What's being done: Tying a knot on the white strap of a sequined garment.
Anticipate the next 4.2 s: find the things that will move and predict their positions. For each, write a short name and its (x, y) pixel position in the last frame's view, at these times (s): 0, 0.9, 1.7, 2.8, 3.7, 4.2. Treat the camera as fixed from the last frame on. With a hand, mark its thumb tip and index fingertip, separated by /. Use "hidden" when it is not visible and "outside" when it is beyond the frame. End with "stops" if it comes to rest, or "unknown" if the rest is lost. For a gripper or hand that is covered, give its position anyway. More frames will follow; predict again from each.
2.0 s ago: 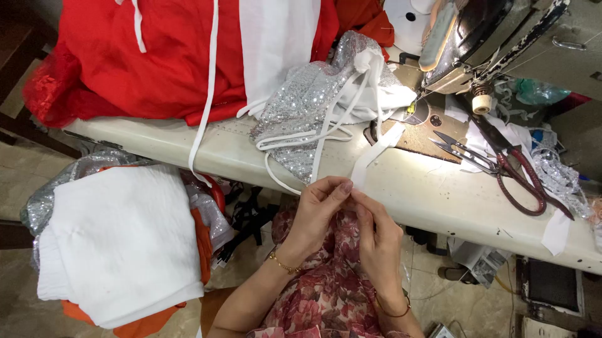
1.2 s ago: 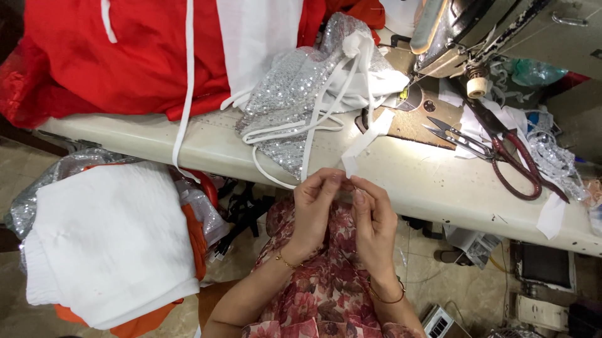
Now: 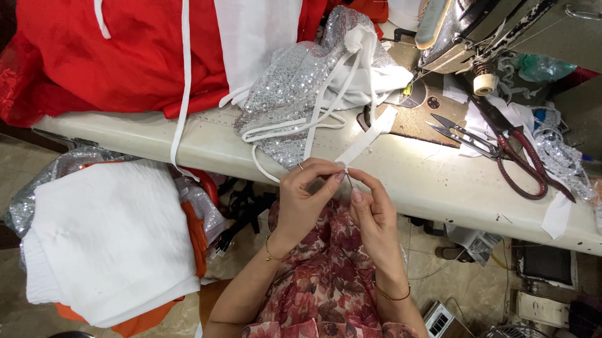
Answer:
left hand: (338, 175)/(340, 169) (341, 166)/(342, 172) (346, 175)/(351, 165) (346, 174)/(355, 172) (339, 170)/(346, 167) (340, 173)/(347, 168)

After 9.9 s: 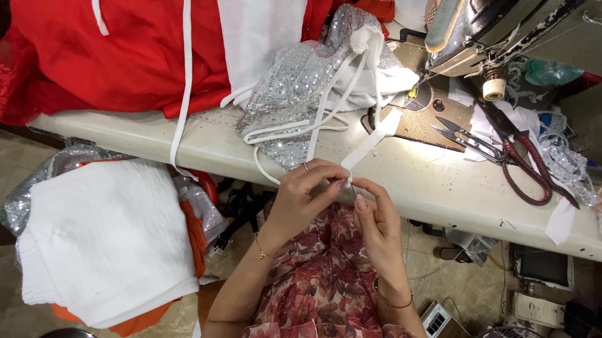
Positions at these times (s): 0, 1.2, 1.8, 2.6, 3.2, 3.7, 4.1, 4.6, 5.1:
left hand: (340, 183)/(343, 173) (343, 185)/(342, 171) (347, 185)/(349, 176) (345, 179)/(343, 173) (345, 181)/(349, 175) (348, 188)/(351, 182) (351, 194)/(351, 186) (347, 186)/(349, 177) (348, 187)/(348, 180)

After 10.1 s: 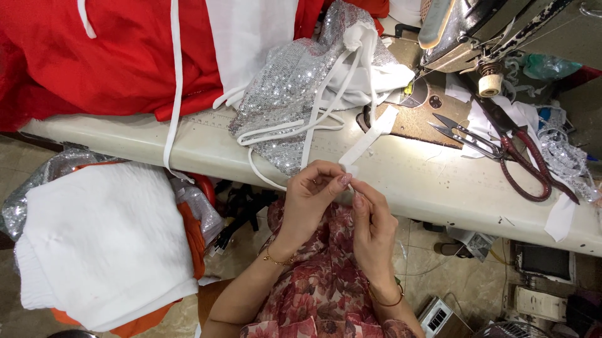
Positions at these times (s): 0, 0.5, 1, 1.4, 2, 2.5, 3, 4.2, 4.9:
left hand: (343, 179)/(345, 176) (348, 184)/(345, 179) (348, 179)/(345, 177) (349, 182)/(347, 182) (342, 183)/(343, 175) (345, 184)/(348, 174) (343, 187)/(343, 180) (342, 193)/(347, 178) (342, 187)/(341, 175)

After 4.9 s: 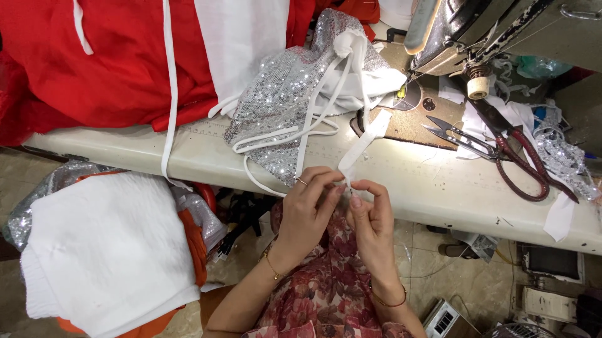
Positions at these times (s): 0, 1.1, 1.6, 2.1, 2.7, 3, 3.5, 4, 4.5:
white fabric strap: (360, 146) (361, 146) (360, 147) (343, 145) (348, 144) (346, 145) stops
thin metal needle: (351, 192) hidden (363, 198) (353, 191) (356, 191) (356, 190) (350, 192) hidden hidden
left hand: (339, 188)/(338, 176) (340, 196)/(338, 183) (353, 186)/(368, 171) (358, 106)/(358, 80) (345, 186)/(348, 175) (345, 186)/(347, 178) (342, 191)/(341, 181) (342, 197)/(342, 183) (338, 190)/(335, 176)
right hand: (355, 198)/(354, 186) (355, 200)/(352, 188) (367, 206)/(364, 194) (359, 197)/(353, 186) (361, 197)/(358, 184) (359, 197)/(357, 184) (353, 199)/(348, 182) stops

